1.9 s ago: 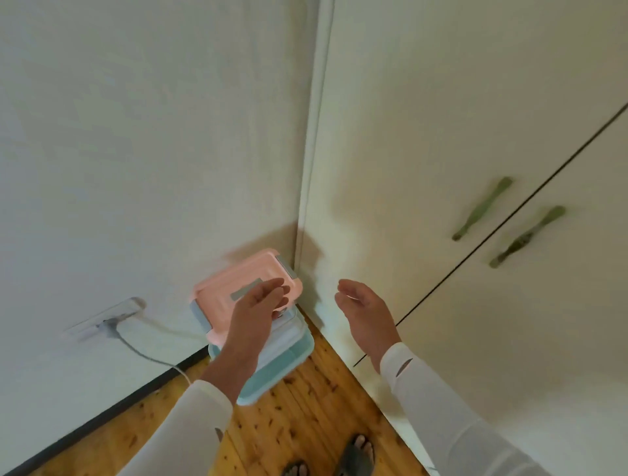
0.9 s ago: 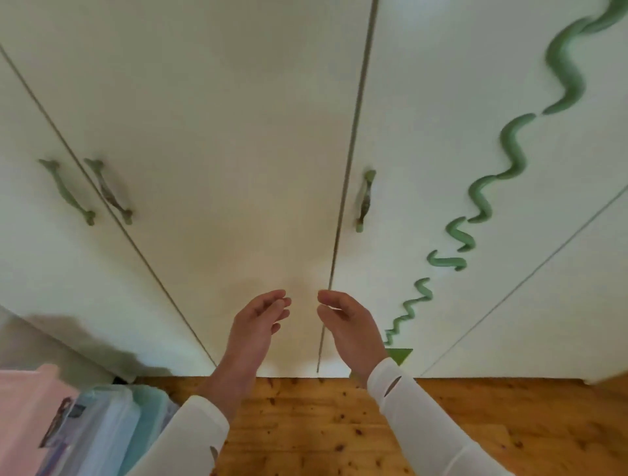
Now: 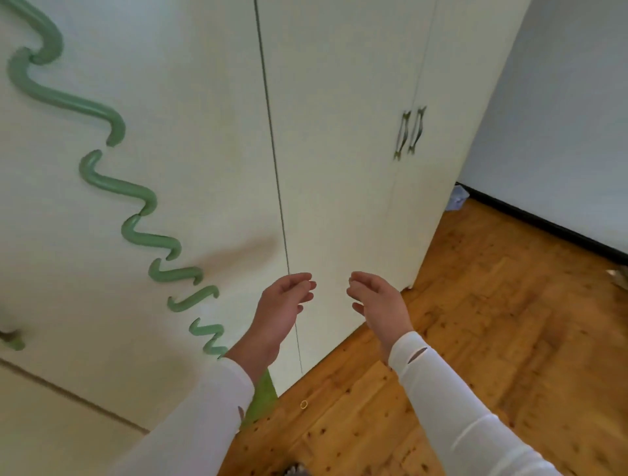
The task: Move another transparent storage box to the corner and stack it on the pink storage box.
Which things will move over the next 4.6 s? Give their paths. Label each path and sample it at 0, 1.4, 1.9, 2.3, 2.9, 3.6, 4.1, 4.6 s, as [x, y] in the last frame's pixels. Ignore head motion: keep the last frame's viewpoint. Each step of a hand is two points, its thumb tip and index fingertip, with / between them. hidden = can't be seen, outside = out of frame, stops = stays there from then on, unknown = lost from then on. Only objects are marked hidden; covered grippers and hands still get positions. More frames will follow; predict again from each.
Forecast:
left hand: [305, 283]/[312, 274] [548, 172]/[554, 172] [603, 152]/[610, 150] [591, 130]/[591, 131] [561, 110]/[557, 114] [540, 98]/[538, 100] [507, 97]/[505, 100] [473, 107]/[473, 109]
right hand: [355, 281]/[351, 272] [601, 183]/[598, 179] outside outside [601, 105]/[597, 104] [570, 95]/[564, 96] [533, 94]/[531, 93] [500, 103]/[497, 104]

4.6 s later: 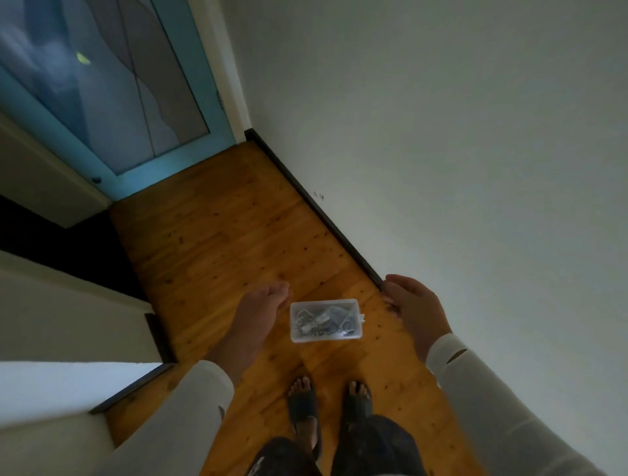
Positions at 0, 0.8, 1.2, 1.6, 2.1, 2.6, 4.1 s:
transparent storage box with cords and gray items: [326, 321] [326, 321] [326, 321] [326, 322] [326, 323] [325, 325] [289, 273]
left hand: [285, 286]/[293, 288] [305, 303]/[308, 302] [304, 314]/[300, 309] [299, 322]/[284, 317] [301, 322]/[293, 318] [293, 328]/[286, 321] [218, 282]/[204, 269]
right hand: [388, 282]/[383, 275] [352, 298]/[355, 297] [346, 315]/[355, 311] [350, 320]/[362, 316] [347, 322]/[359, 316] [351, 325]/[361, 314] [341, 250]/[352, 237]

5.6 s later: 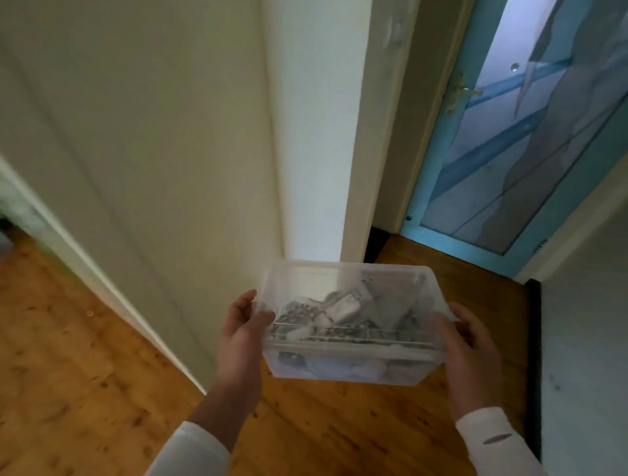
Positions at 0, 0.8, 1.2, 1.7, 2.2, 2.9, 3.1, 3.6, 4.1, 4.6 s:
transparent storage box with cords and gray items: [350, 322] outside outside outside outside outside outside outside outside outside
left hand: [271, 314]/[262, 292] outside outside outside outside outside outside outside outside outside
right hand: [435, 314]/[449, 297] [75, 313]/[87, 296] outside outside outside outside outside outside outside outside

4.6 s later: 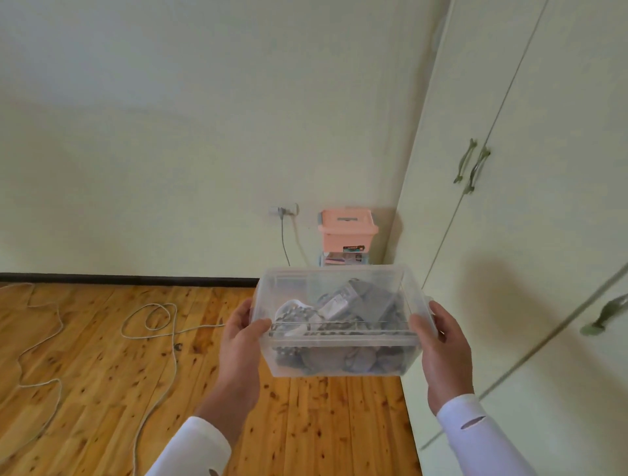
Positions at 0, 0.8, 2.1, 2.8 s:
transparent storage box with cords and gray items: [341, 320] [362, 211] [349, 183] [350, 190]
left hand: [269, 324]/[261, 297] [317, 214]/[307, 202] [318, 190]/[312, 183] [320, 197]/[313, 191]
right hand: [415, 317]/[425, 298] [407, 206]/[415, 200] [379, 186]/[386, 179] [377, 194]/[383, 190]

